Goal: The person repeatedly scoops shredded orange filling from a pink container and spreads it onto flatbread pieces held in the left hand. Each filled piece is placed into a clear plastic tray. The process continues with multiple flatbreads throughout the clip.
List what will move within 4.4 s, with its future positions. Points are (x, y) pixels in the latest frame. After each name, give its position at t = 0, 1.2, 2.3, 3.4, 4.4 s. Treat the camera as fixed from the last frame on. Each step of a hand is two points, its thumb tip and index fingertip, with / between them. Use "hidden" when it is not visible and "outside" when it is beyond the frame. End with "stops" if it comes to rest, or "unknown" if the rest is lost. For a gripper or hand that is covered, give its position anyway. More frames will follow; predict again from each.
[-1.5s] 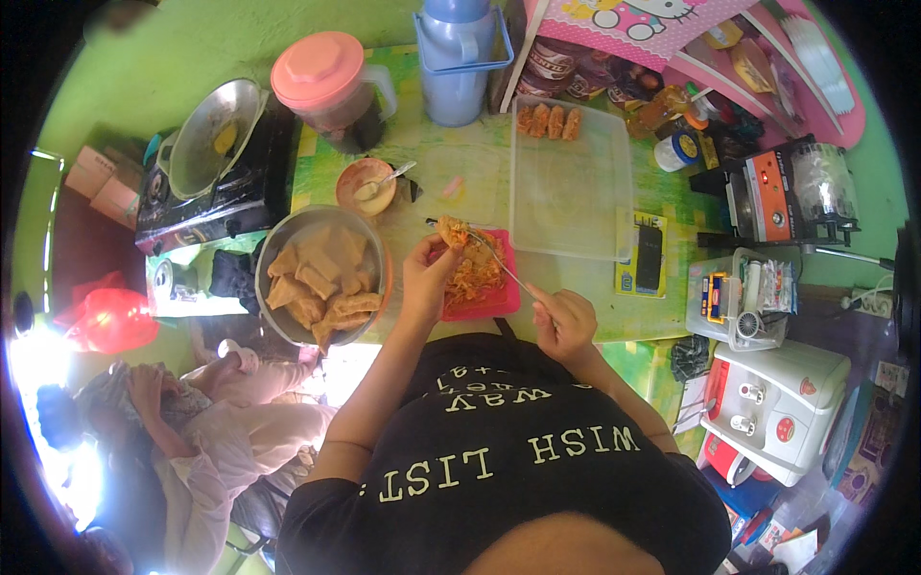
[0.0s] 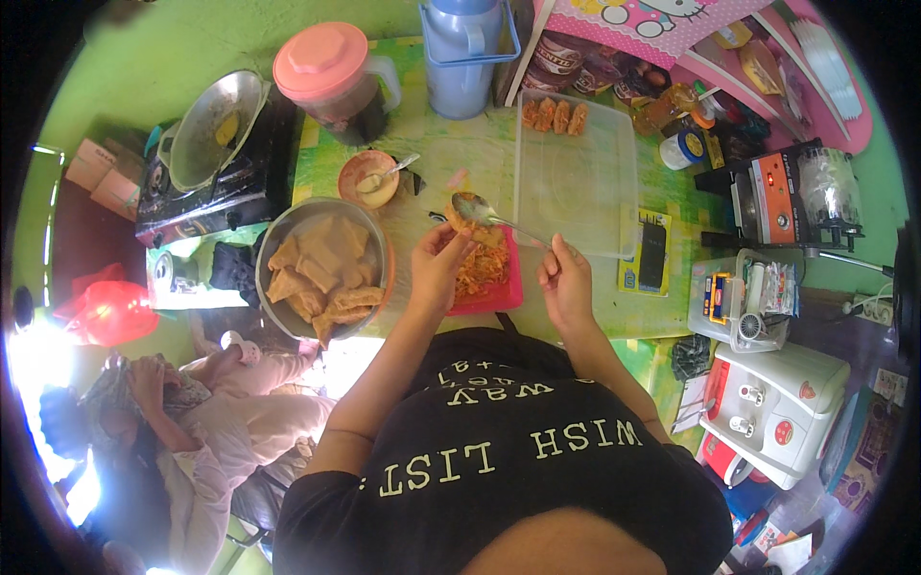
metal spoon: (501, 221) (529, 237) (517, 248) (516, 244) (512, 256)
fried flatbread piece stuffed with orange filling: (462, 220) (456, 218) (462, 219) (462, 218) (421, 215)
left hand: (464, 231)/(464, 221) (456, 233)/(456, 223) (461, 235)/(462, 224) (464, 239)/(460, 225) (417, 232)/(413, 214)
right hand: (559, 236)/(550, 252) (585, 248)/(569, 264) (554, 274)/(547, 266) (556, 264)/(545, 270) (546, 254)/(539, 263)

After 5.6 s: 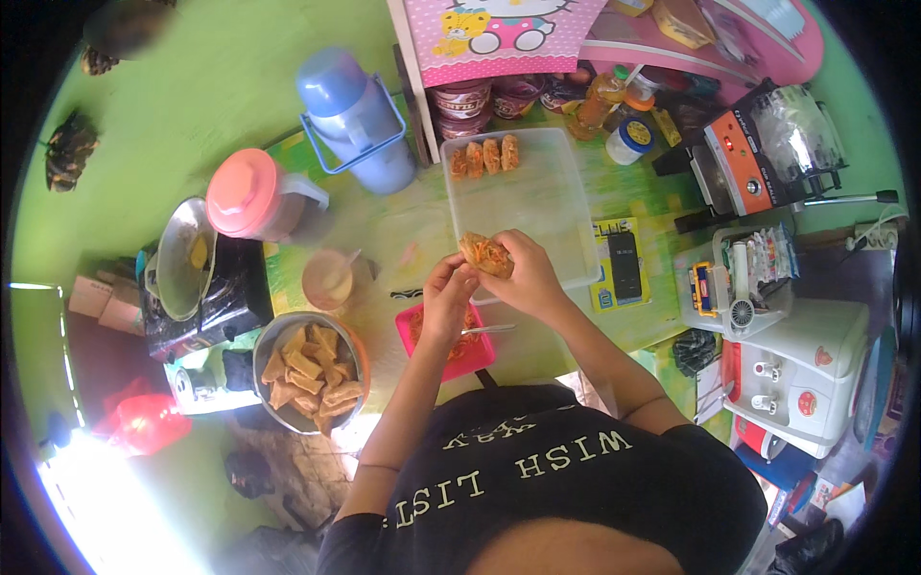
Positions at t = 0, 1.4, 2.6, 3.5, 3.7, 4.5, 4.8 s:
fried flatbread piece stuffed with orange filling: (486, 256) (532, 151) stops
slit triangular fried flatbread piece: hidden hidden hidden (319, 348) (318, 344) (308, 414) (308, 417)
left hand: (464, 268)/(469, 255) (393, 336)/(390, 318) (361, 368)/(354, 360) (278, 412)/(272, 403) (278, 415)/(272, 404) (304, 428)/(306, 407) (305, 429)/(307, 410)
right hand: (482, 271)/(495, 248) (525, 156)/(541, 149) (525, 307)/(533, 291) (324, 362)/(327, 343) (324, 355)/(325, 337) (310, 435)/(308, 410) (314, 435)/(311, 411)

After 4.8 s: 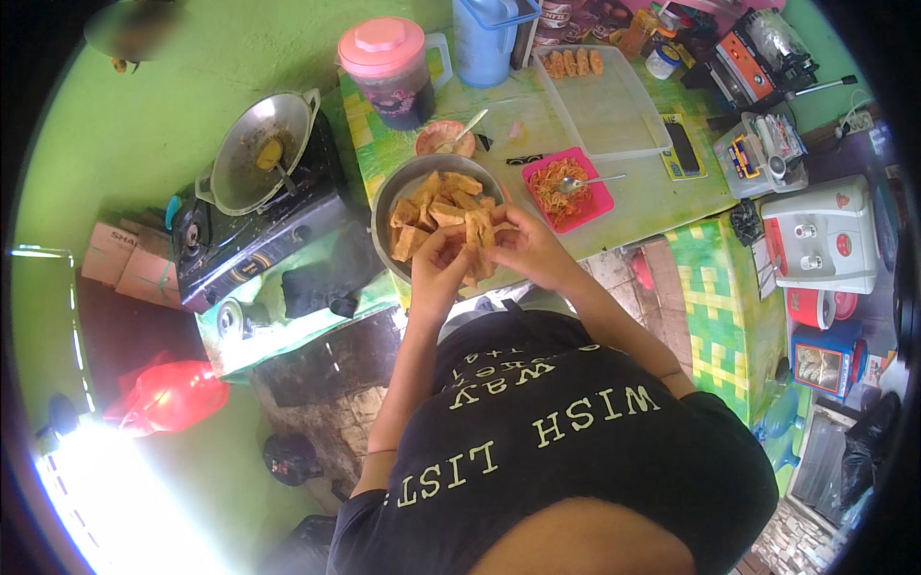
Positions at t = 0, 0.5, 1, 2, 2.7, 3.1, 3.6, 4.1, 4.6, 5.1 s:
slit triangular fried flatbread piece: (479, 231) (479, 232) (518, 230) (551, 210) (575, 210) (580, 190) (570, 193) stops
left hand: (474, 248)/(473, 229) (484, 244)/(482, 234) (518, 239)/(517, 233) (554, 210)/(548, 212) (574, 207)/(574, 213) (581, 189)/(579, 194) (571, 192)/(570, 199) stops
right hand: (488, 252)/(483, 224) (494, 246)/(490, 218) (532, 244)/(535, 219) (613, 183)/(614, 173) (637, 193)/(638, 188) (659, 239)/(658, 237) (672, 145)/(668, 130) (673, 156)/(668, 144) (686, 164)/(682, 152) (686, 164)/(682, 153)

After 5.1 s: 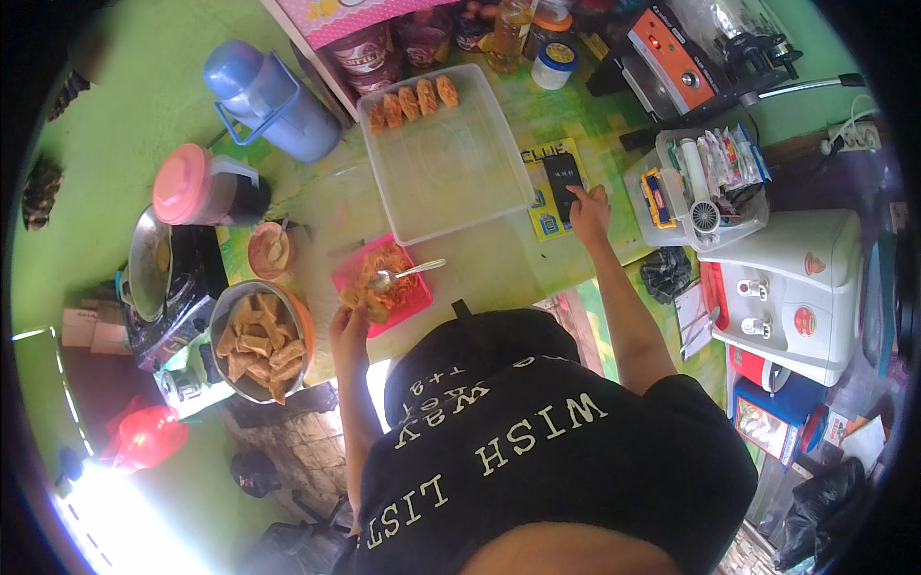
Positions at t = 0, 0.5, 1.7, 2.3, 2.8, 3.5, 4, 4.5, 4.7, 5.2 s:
slit triangular fried flatbread piece: (364, 303) (372, 298) (371, 295) (371, 309) (391, 296) (395, 293) (397, 289) (398, 295) (387, 296) (352, 316)
left hand: (361, 305)/(366, 302) (368, 297)/(375, 295) (367, 294)/(373, 291) (371, 310)/(375, 300) (392, 300)/(387, 288) (397, 298)/(395, 284) (403, 301)/(398, 284) (398, 302)/(398, 289) (388, 307)/(384, 298) (349, 324)/(348, 318)
right hand: (577, 205)/(572, 191) (575, 232)/(570, 220) (577, 209)/(575, 183) (474, 261)/(465, 251) (402, 305)/(395, 279) (410, 301)/(402, 276) (410, 300)/(406, 279) (413, 299)/(412, 285) (430, 268)/(432, 255) (423, 276)/(428, 271)

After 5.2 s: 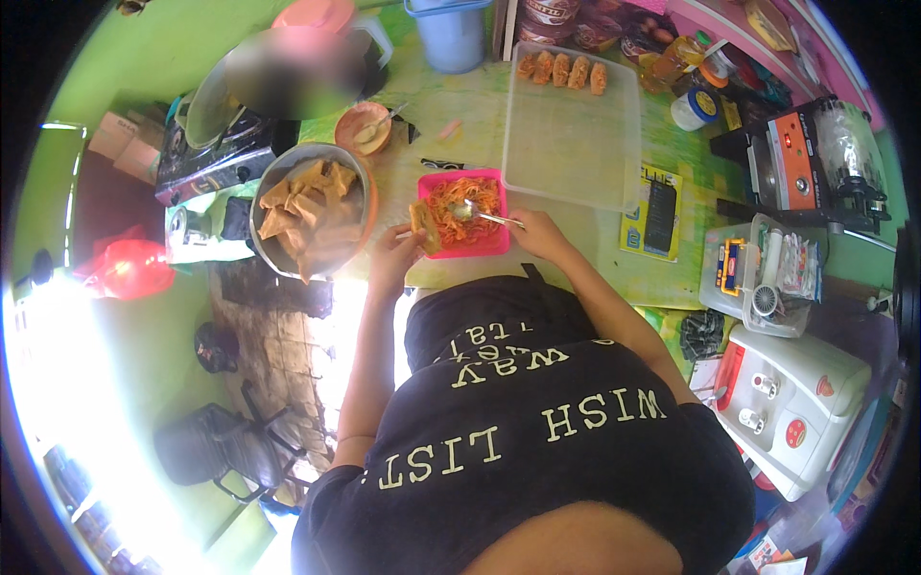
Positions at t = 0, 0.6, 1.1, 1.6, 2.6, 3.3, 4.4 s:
metal spoon: (489, 217) (487, 227) (492, 220) (472, 237) (474, 231) (502, 230) (458, 248)
slit triangular fried flatbread piece: (424, 227) (418, 223) (423, 221) (419, 225) (417, 235) (417, 244) (405, 239)
left hand: (420, 233)/(417, 228) (416, 229)/(411, 225) (419, 226)/(415, 223) (415, 230)/(413, 226) (416, 240)/(413, 237) (414, 251)/(412, 246) (401, 247)/(399, 242)
right hand: (507, 225)/(511, 223) (515, 238)/(502, 228) (515, 234)/(502, 223) (504, 247)/(489, 235) (505, 250)/(491, 236) (531, 243)/(518, 231) (486, 259)/(477, 250)

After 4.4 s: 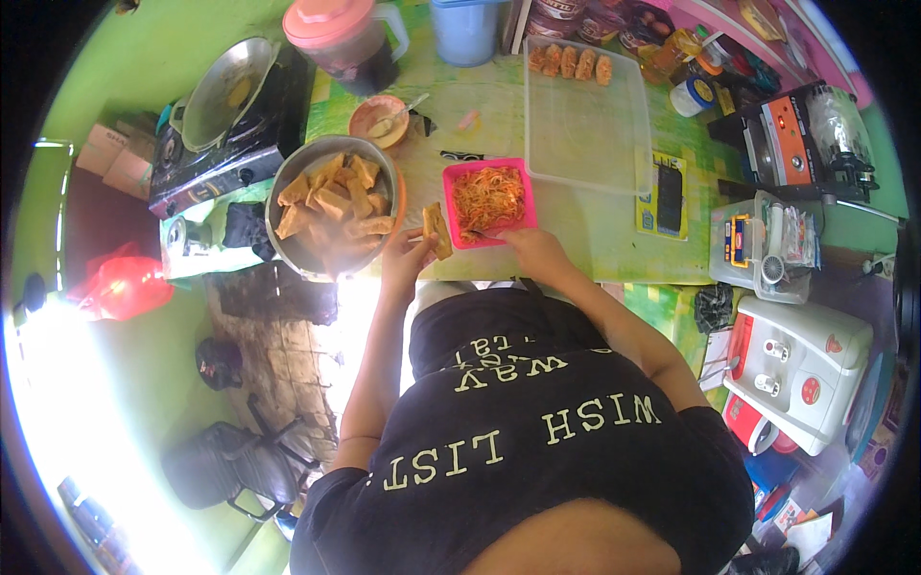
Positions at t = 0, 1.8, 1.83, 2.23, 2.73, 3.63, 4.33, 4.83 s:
metal spoon: (486, 237) (520, 232) stops
slit triangular fried flatbread piece: (436, 230) (285, 229) (284, 226) (268, 212) (268, 224) (298, 203) (380, 191) (480, 177)
triangular fried flatbread piece: hidden (372, 218) (374, 219) (355, 170) (325, 151) stops
left hand: (434, 237)/(428, 233) (276, 230)/(286, 221) (274, 230)/(284, 221) (260, 219)/(270, 211) (262, 228)/(270, 220) (294, 211)/(303, 203) (376, 194)/(379, 188) (476, 182)/(473, 172)
right hand: (516, 246)/(505, 238) (378, 235)/(380, 214) (375, 233)/(380, 211) (351, 181)/(360, 159) (336, 195)/(343, 170) (373, 206)/(375, 198) (504, 319)/(526, 329) (595, 278)/(604, 281)

